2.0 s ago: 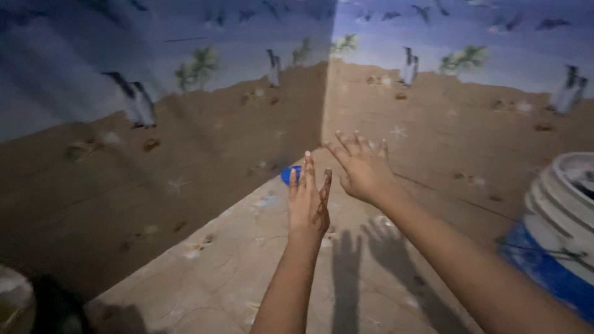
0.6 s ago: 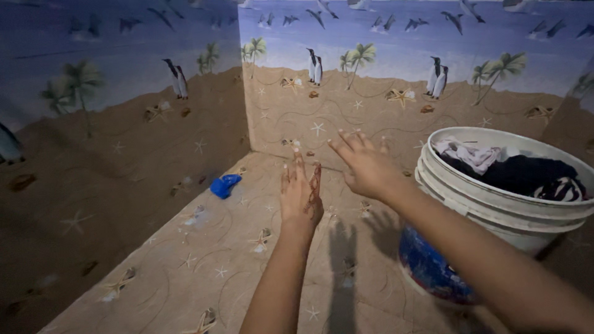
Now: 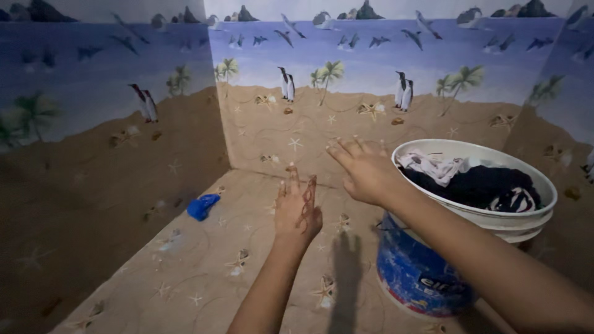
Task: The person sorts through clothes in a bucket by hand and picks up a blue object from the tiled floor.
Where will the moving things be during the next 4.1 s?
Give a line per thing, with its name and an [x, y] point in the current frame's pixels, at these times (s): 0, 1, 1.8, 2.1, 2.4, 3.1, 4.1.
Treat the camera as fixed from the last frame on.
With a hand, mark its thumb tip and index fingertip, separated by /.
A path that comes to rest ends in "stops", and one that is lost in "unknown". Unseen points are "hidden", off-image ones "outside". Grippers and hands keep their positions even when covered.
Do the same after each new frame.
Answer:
white and blue bucket of clothes: [455, 227] [455, 227] [455, 227] [455, 227] [456, 230] [439, 229] [430, 227]
left hand: [315, 213]/[313, 176] [426, 213]/[417, 174] [442, 208]/[430, 193] [442, 204]/[430, 197] [443, 209]/[429, 204] [449, 216]/[433, 208] [464, 225]/[445, 210]
right hand: [349, 180]/[331, 148] [436, 186]/[431, 152] [447, 193]/[446, 163] [444, 194]/[442, 165] [445, 198]/[440, 166] [445, 205]/[433, 172] [441, 204]/[434, 171]

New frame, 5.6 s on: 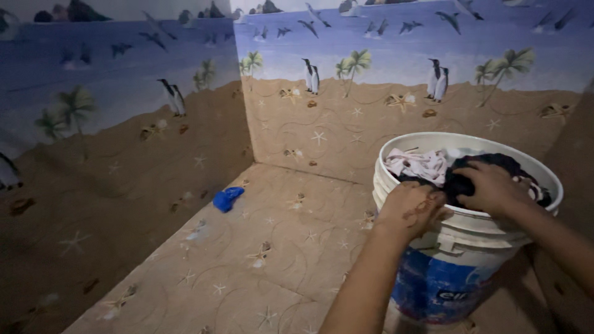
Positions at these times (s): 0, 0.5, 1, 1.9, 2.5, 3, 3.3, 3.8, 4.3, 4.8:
white and blue bucket of clothes: [455, 230] [460, 224] [458, 228] [450, 228] [448, 226] [452, 231] [448, 231] [442, 235] [423, 224] [413, 220]
left hand: [451, 213]/[436, 207] [453, 211]/[439, 203] [454, 213]/[440, 204] [450, 210]/[429, 203] [448, 208]/[425, 199] [434, 210]/[408, 201] [436, 214]/[410, 202] [435, 217]/[410, 204] [409, 200]/[391, 203] [388, 194]/[381, 188]
right hand: [461, 201]/[458, 172] [469, 200]/[466, 171] [467, 202]/[465, 171] [473, 189]/[492, 172] [477, 184]/[492, 172] [469, 188]/[487, 180] [490, 178]/[525, 161] [502, 191]/[523, 189] [487, 175]/[499, 169] [481, 174]/[484, 161]

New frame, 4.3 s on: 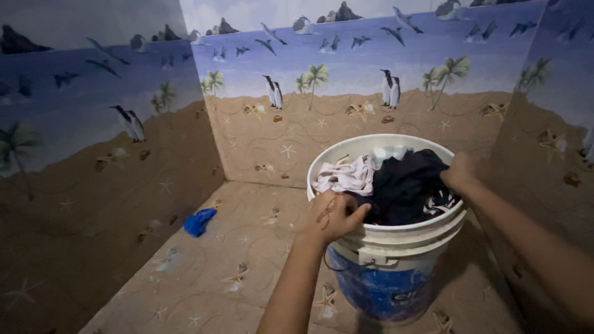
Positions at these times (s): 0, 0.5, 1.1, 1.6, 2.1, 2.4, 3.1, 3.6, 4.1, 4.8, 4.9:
white and blue bucket of clothes: [387, 229] [377, 226] [350, 226] [337, 235] [340, 241] [326, 247] [326, 238] [295, 240] [271, 251] stops
left hand: [368, 209]/[353, 212] [348, 205]/[341, 199] [296, 206]/[287, 183] [279, 205]/[268, 172] [284, 206]/[274, 162] [270, 219]/[261, 162] [249, 208]/[243, 168] [227, 231]/[202, 190] [206, 240]/[185, 189] [214, 243]/[200, 195] [213, 240]/[200, 193]
right hand: [444, 175]/[454, 168] [438, 174]/[440, 162] [398, 167]/[391, 146] [362, 160]/[350, 145] [350, 165]/[338, 143] [323, 174]/[308, 143] [314, 170]/[330, 136] [277, 171]/[287, 146] [232, 186]/[235, 157] [208, 197]/[198, 164] [208, 197]/[198, 164]

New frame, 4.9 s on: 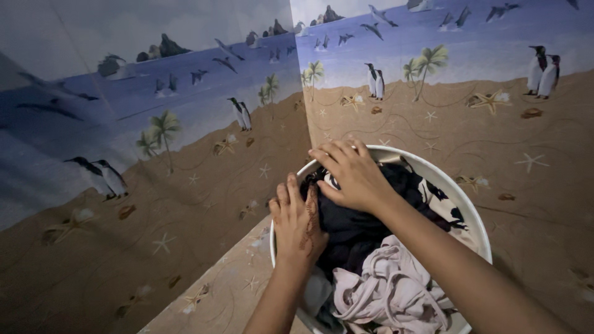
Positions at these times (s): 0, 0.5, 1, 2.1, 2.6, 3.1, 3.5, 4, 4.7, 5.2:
white and blue bucket of clothes: [381, 248] [381, 250] [375, 251] [355, 255] [356, 254] [352, 257] [342, 260] [338, 260] [323, 259] [322, 265]
left hand: [320, 226]/[312, 179] [320, 230]/[305, 188] [325, 229]/[296, 167] [294, 212]/[278, 173] [290, 215]/[273, 175] [293, 216]/[273, 175] [288, 201]/[270, 172] [286, 210]/[259, 176] [269, 222]/[239, 192] [280, 206]/[260, 175]
right hand: [320, 184]/[313, 151] [333, 166]/[347, 144] [320, 174]/[329, 147] [301, 182]/[298, 156] [309, 181]/[319, 148] [302, 184]/[310, 153] [290, 194]/[292, 158] [289, 194]/[280, 159] [285, 199]/[291, 154] [282, 203]/[281, 159]

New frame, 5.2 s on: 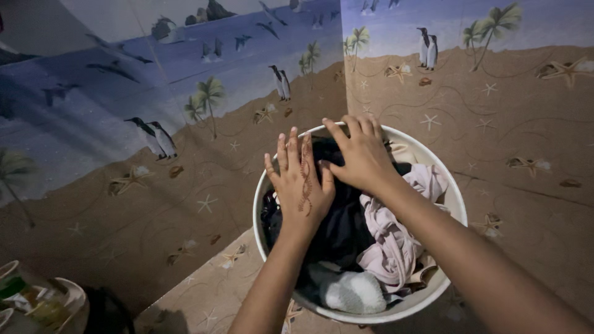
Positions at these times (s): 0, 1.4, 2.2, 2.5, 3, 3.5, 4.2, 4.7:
white and blue bucket of clothes: [360, 224] [362, 226] [345, 233] [331, 233] [338, 231] [330, 237] [327, 237] [323, 242]
left hand: [323, 165]/[306, 133] [313, 176]/[294, 139] [282, 172]/[272, 145] [267, 173]/[257, 150] [281, 172]/[255, 151] [301, 170]/[281, 139] [296, 171]/[278, 138] [280, 166]/[251, 145]
right hand: [325, 164]/[327, 120] [315, 172]/[308, 128] [304, 178]/[292, 134] [307, 165]/[315, 125] [307, 170]/[315, 125] [305, 170]/[294, 133] [299, 172]/[285, 135] [300, 170]/[285, 138]

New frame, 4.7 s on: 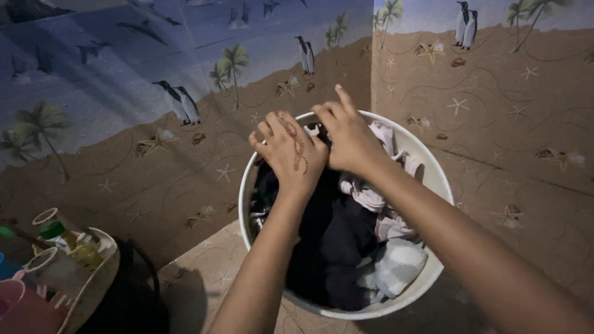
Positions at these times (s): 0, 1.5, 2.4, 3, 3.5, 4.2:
white and blue bucket of clothes: [346, 214] [342, 215] [332, 222] [332, 226] [329, 233] [324, 233]
left hand: [309, 135]/[281, 112] [311, 132]/[295, 111] [314, 131]/[306, 110] [312, 131]/[298, 120] [313, 134]/[306, 90] [311, 132]/[304, 125]
right hand: [328, 141]/[315, 107] [314, 150]/[305, 110] [313, 151]/[309, 108] [323, 157]/[318, 113] [311, 170]/[300, 119] [326, 154]/[336, 128]

